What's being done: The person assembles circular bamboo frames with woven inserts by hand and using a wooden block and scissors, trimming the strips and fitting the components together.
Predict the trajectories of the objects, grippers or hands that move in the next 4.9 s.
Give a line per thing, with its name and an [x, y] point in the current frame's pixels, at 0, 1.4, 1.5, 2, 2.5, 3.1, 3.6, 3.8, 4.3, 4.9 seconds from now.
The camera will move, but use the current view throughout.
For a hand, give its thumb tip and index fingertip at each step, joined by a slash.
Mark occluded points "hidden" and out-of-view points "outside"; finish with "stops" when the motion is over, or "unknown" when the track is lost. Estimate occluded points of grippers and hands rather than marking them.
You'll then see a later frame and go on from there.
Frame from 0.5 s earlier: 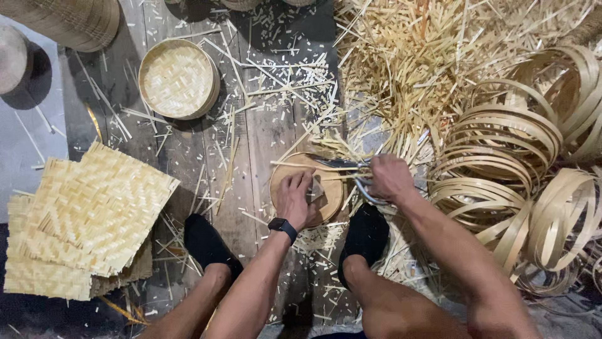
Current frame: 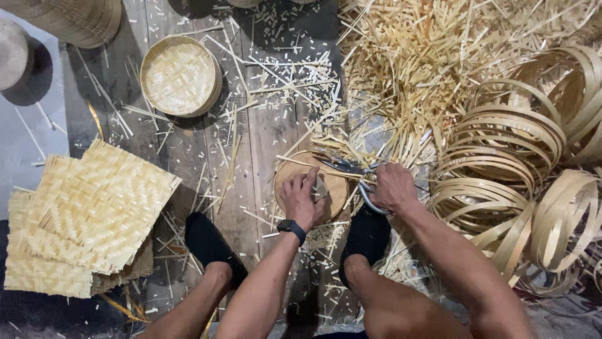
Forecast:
metal scissors: [356, 174] [395, 148] stops
round woven bamboo tray: hidden hidden hidden hidden hidden hidden [319, 169] [315, 183] [322, 178] [320, 177]
left hand: [324, 200]/[317, 167] [304, 169]/[296, 155] [292, 163]/[284, 147] [280, 142]/[285, 146] [328, 170]/[328, 157] [304, 152]/[297, 147] [301, 187]/[301, 172] [308, 191]/[308, 167] [303, 195]/[295, 168] [307, 184]/[308, 171]
right hand: [369, 188]/[385, 173] [392, 173]/[414, 158] [386, 170]/[402, 153] [342, 185]/[350, 183] [342, 192]/[345, 189] [342, 188]/[352, 179] [339, 184]/[355, 151] [327, 194]/[317, 167] [341, 186]/[338, 169] [333, 185]/[327, 170]

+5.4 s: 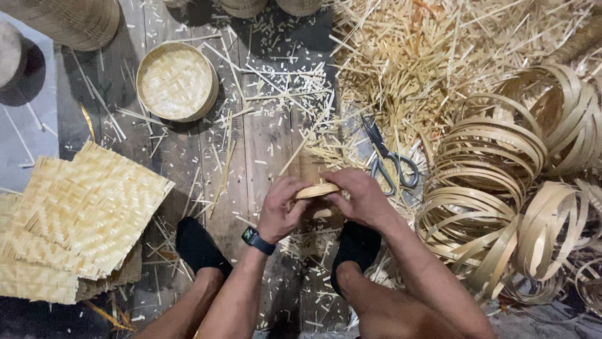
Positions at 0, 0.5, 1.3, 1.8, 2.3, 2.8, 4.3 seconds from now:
round wooden mold with block handle: [317, 196] [320, 189] [319, 171] [312, 183] [313, 194] [316, 214] [295, 185]
round woven bamboo tray: [316, 189] [320, 180] [313, 161] [301, 172] [244, 182] [270, 185] [272, 148]
left hand: [303, 201]/[305, 186] [302, 194]/[305, 176] [293, 162]/[295, 155] [278, 169]/[282, 163] [195, 166]/[212, 167] [223, 167]/[241, 167] [256, 188]/[263, 178]
right hand: [330, 199]/[327, 176] [328, 189]/[338, 165] [305, 192]/[327, 179] [308, 203]/[324, 182] [319, 212]/[327, 185] [337, 217]/[336, 202] [344, 217]/[344, 215]

